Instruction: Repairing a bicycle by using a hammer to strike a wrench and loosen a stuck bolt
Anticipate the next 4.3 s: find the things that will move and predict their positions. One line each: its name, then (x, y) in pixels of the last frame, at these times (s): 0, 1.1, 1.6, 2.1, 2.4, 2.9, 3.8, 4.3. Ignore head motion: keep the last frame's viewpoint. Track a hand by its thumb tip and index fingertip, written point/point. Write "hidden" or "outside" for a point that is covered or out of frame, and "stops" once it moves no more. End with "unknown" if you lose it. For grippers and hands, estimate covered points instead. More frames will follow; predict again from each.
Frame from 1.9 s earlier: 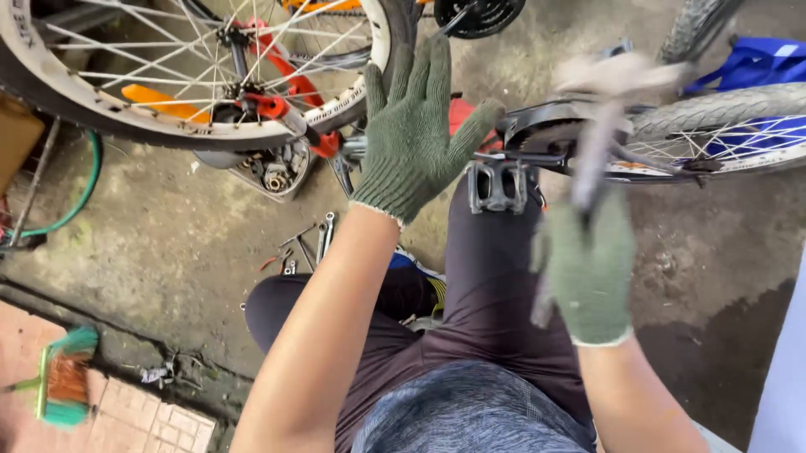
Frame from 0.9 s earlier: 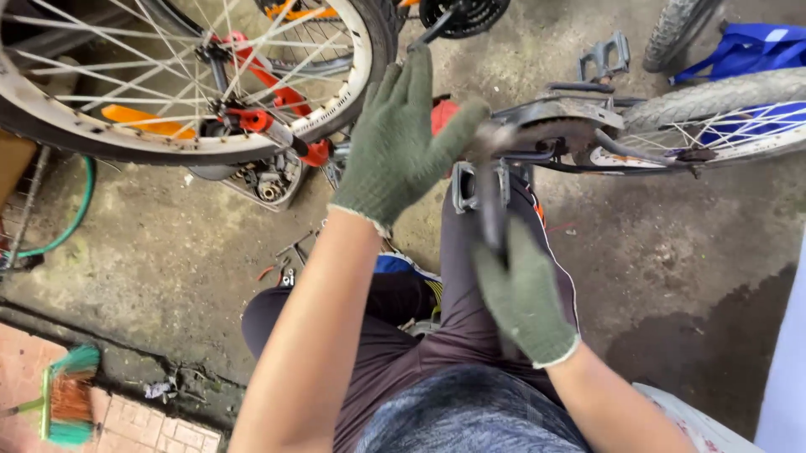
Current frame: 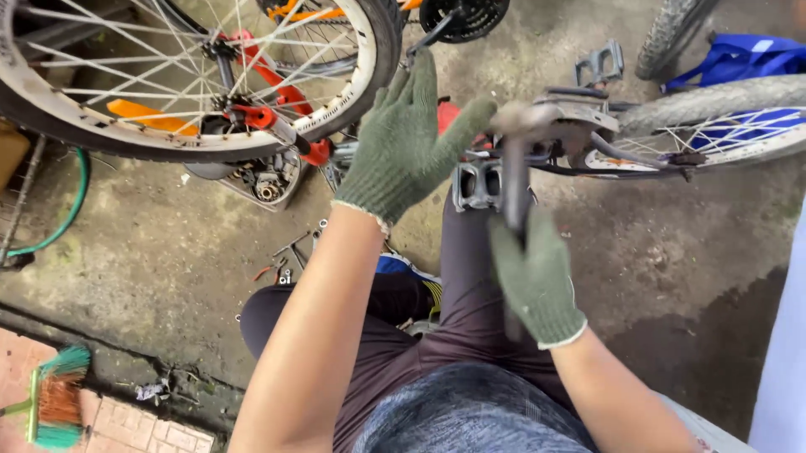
ball-peen hammer: (515, 189) (594, 174) (535, 183) (604, 157) (568, 178) (705, 254) (804, 149) (778, 179)
long silver wrench: (479, 154) (478, 161) (455, 154) (441, 154) (446, 154) (543, 121) (665, 94) (623, 95)
left hand: (488, 117)/(426, 59) (488, 120)/(428, 64) (456, 99)/(423, 58) (420, 131)/(420, 118) (430, 134)/(426, 129) (561, 130)/(566, 121) (719, 87)/(708, 103) (632, 94)/(650, 75)
right hand: (504, 236)/(515, 211) (539, 219)/(547, 201) (505, 224)/(517, 207) (557, 203)/(581, 176) (539, 231)/(546, 187) (652, 295)/(659, 273) (692, 157)/(767, 153) (672, 196)/(723, 184)

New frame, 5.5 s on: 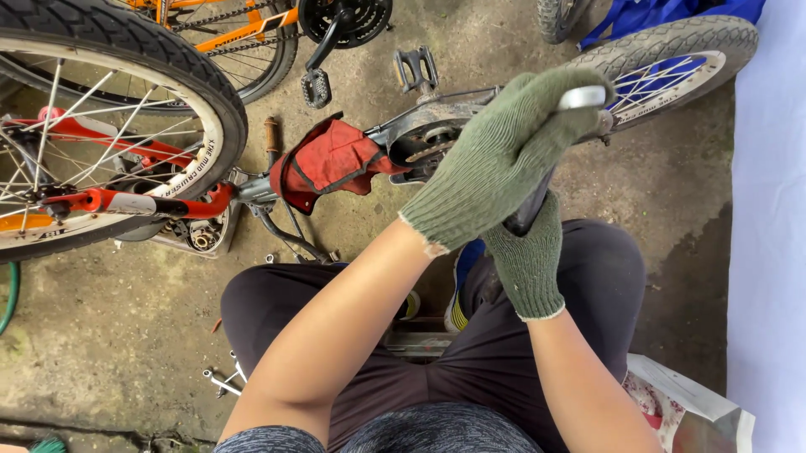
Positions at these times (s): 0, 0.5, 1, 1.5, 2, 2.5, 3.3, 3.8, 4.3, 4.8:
ball-peen hammer: (529, 208) (534, 188) (493, 200) (489, 198) (486, 201) (482, 199) (476, 195) (501, 181) (584, 187) (546, 129)
long silver wrench: (569, 103) (588, 82) (543, 96) (491, 133) (503, 159) (486, 161) (499, 154) (478, 153) (473, 151) (466, 152)
gray bicycle pedal: hidden (463, 218) (440, 217) (432, 231) (430, 225) (429, 219) (431, 222) (414, 213) (410, 214) (412, 221)
left hand: (578, 126)/(595, 81) (590, 109)/(607, 65) (538, 118)/(554, 77) (477, 164)/(490, 132) (466, 177)/(476, 162) (419, 195)/(400, 176) (429, 172)/(427, 176) (424, 168)/(424, 174) (417, 171)/(411, 179) (418, 176)/(414, 185)
right hand: (481, 221)/(519, 195) (479, 220)/(513, 195) (450, 229)/(473, 206) (442, 218)/(470, 205) (440, 213)/(467, 203) (443, 216)/(467, 202) (448, 223)/(479, 204) (464, 212)/(507, 180) (548, 206)/(572, 210) (502, 151)/(537, 139)

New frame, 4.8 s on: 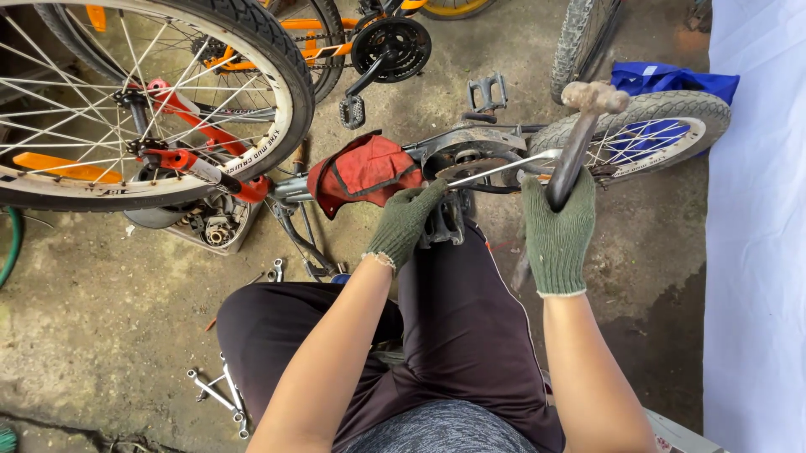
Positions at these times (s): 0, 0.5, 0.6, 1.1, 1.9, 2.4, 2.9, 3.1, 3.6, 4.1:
ball-peen hammer: (572, 157) (598, 135) (594, 138) (631, 186) (579, 227) (620, 226) (632, 225) (596, 226) (650, 210) (676, 207)
long silver wrench: (497, 170) (501, 166) (502, 165) (509, 172) (511, 177) (526, 173) (535, 175) (531, 175) (535, 168) (535, 166)
gray bicycle pedal: (443, 221) (455, 216) (456, 218) (450, 219) (471, 220) (477, 219) (483, 221) (485, 222) (488, 220) (492, 216)
left hand: (452, 185)/(440, 196) (456, 177)/(434, 175) (454, 175)/(432, 155) (452, 177)/(451, 167) (470, 180)/(457, 149) (473, 178)/(468, 159) (481, 181)/(478, 174) (482, 178)/(475, 172) (486, 180)/(480, 175) (486, 177)/(482, 169)
right hand: (533, 171)/(562, 166) (566, 145)/(579, 150) (560, 141)/(573, 149) (591, 198)/(604, 199) (552, 244)/(587, 226) (579, 239)/(608, 229) (586, 237)/(609, 236) (570, 231)/(590, 233) (617, 226)/(631, 229) (635, 225)/(647, 222)

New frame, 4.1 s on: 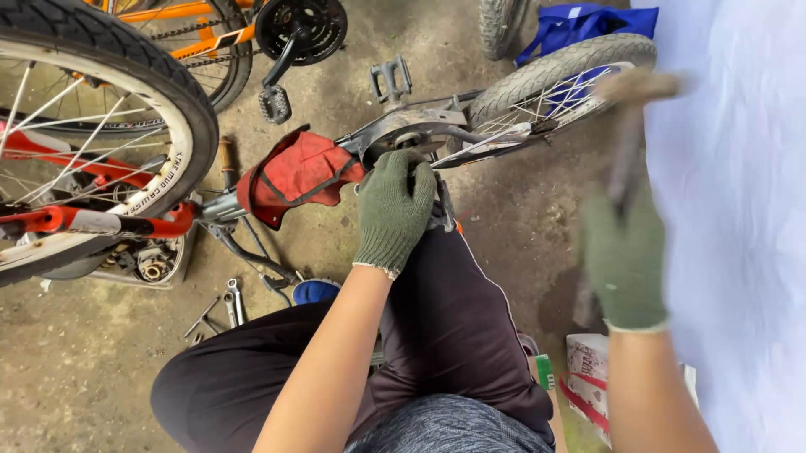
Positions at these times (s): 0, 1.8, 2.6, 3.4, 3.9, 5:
ball-peen hammer: (622, 170) (552, 188) (581, 192) (645, 185) (677, 187) (540, 200)
long silver wrench: (476, 148) (485, 150) (498, 154) (502, 149) (500, 155) (490, 163)
gray bicycle pedal: (442, 209) (457, 207) (458, 213) (464, 211) stops
left hand: (427, 170)/(422, 161) (451, 161)/(444, 165) (453, 171)/(445, 170) (454, 167)/(445, 166) stops
right hand: (585, 194)/(597, 188) (540, 208)/(557, 213) (564, 201)/(564, 203) (595, 208)/(595, 197) (621, 175)/(622, 171) (532, 219)/(543, 213)

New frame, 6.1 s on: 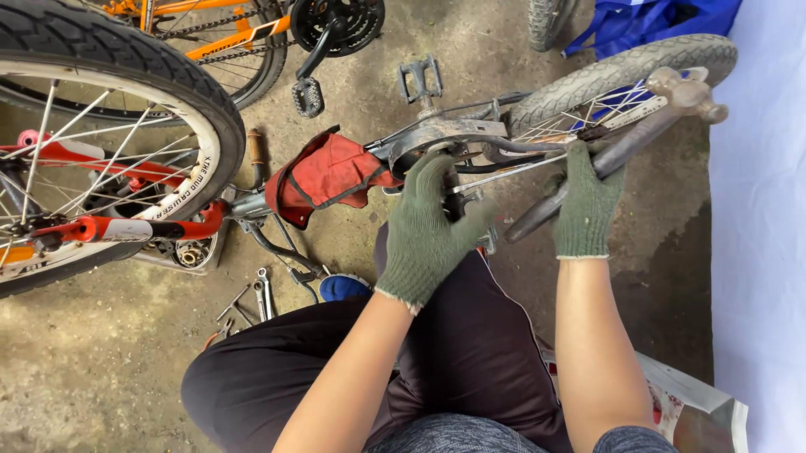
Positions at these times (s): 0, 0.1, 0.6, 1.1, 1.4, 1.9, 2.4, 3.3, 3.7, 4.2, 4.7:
ball-peen hammer: (621, 148) (627, 148) (646, 118) (613, 135) (605, 135) (690, 199) (690, 211) (684, 204) (679, 181) (693, 192) (704, 194)
long silver wrench: (510, 172) (515, 169) (519, 160) (515, 163) (524, 159) (536, 159) (533, 165) (531, 150) (523, 152) (536, 159) (536, 150)
gray bicycle pedal: (479, 224) (473, 213) (474, 211) (485, 202) (489, 230) (487, 229) (487, 226) (481, 226) (478, 222) (488, 226) (488, 224)
left hand: (492, 201)/(451, 163) (500, 225)/(443, 166) (493, 233)/(441, 159) (514, 209)/(469, 142) (500, 175)/(486, 175) (486, 165)/(475, 173) (493, 150)/(472, 184) (485, 162)/(464, 185) (490, 167)/(467, 184) (492, 159)/(468, 190) (493, 161)/(474, 186)
right hand: (570, 141)/(591, 144) (582, 135)/(602, 141) (586, 117)/(608, 119) (561, 129)/(579, 132) (557, 138)/(571, 140) (617, 208)/(639, 188) (655, 227)/(627, 217) (626, 214)/(618, 230) (635, 197)/(623, 222) (639, 204)/(623, 232) (650, 204)/(639, 219)

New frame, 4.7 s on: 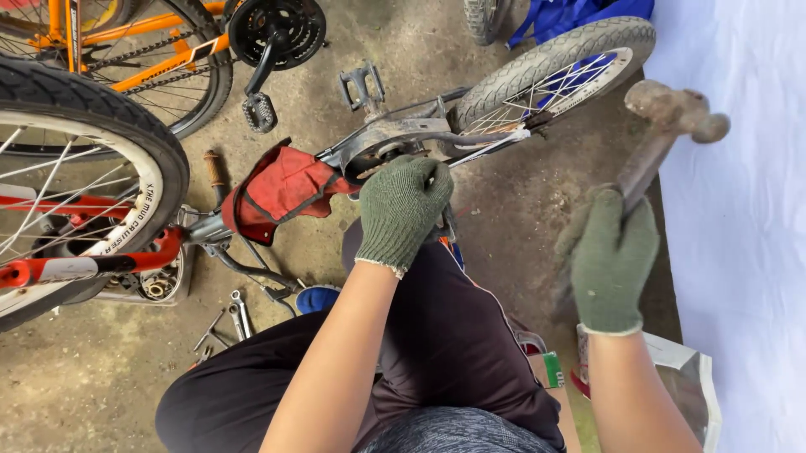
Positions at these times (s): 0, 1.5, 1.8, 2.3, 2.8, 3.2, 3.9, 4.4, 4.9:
ball-peen hammer: (636, 176) (572, 136) (603, 101) (627, 98) (595, 105) (620, 121) (580, 107) (549, 135) (548, 128)
long silver wrench: (480, 151) (471, 162) (479, 149) (467, 166) (457, 170) (474, 165) (461, 162) (461, 165) (468, 161)
gray bicycle pedal: (445, 225) (437, 224) (435, 222) (434, 223) (433, 224) (429, 223) (423, 222) (432, 219) (427, 231)
left hand: (442, 165)/(427, 191) (454, 192)/(413, 142) (424, 218)/(395, 174) (424, 221)/(388, 176) (425, 222)/(390, 179) (424, 221)/(390, 178) (421, 214)/(385, 170) (424, 204)/(404, 157) (432, 175)/(419, 184)
right hand: (590, 190)/(584, 206) (537, 122)/(553, 123) (561, 94)/(586, 87) (518, 134)/(574, 107) (503, 137)/(552, 113) (536, 132)/(579, 120) (517, 124)/(554, 114) (510, 141)/(525, 142) (504, 138)/(523, 136)

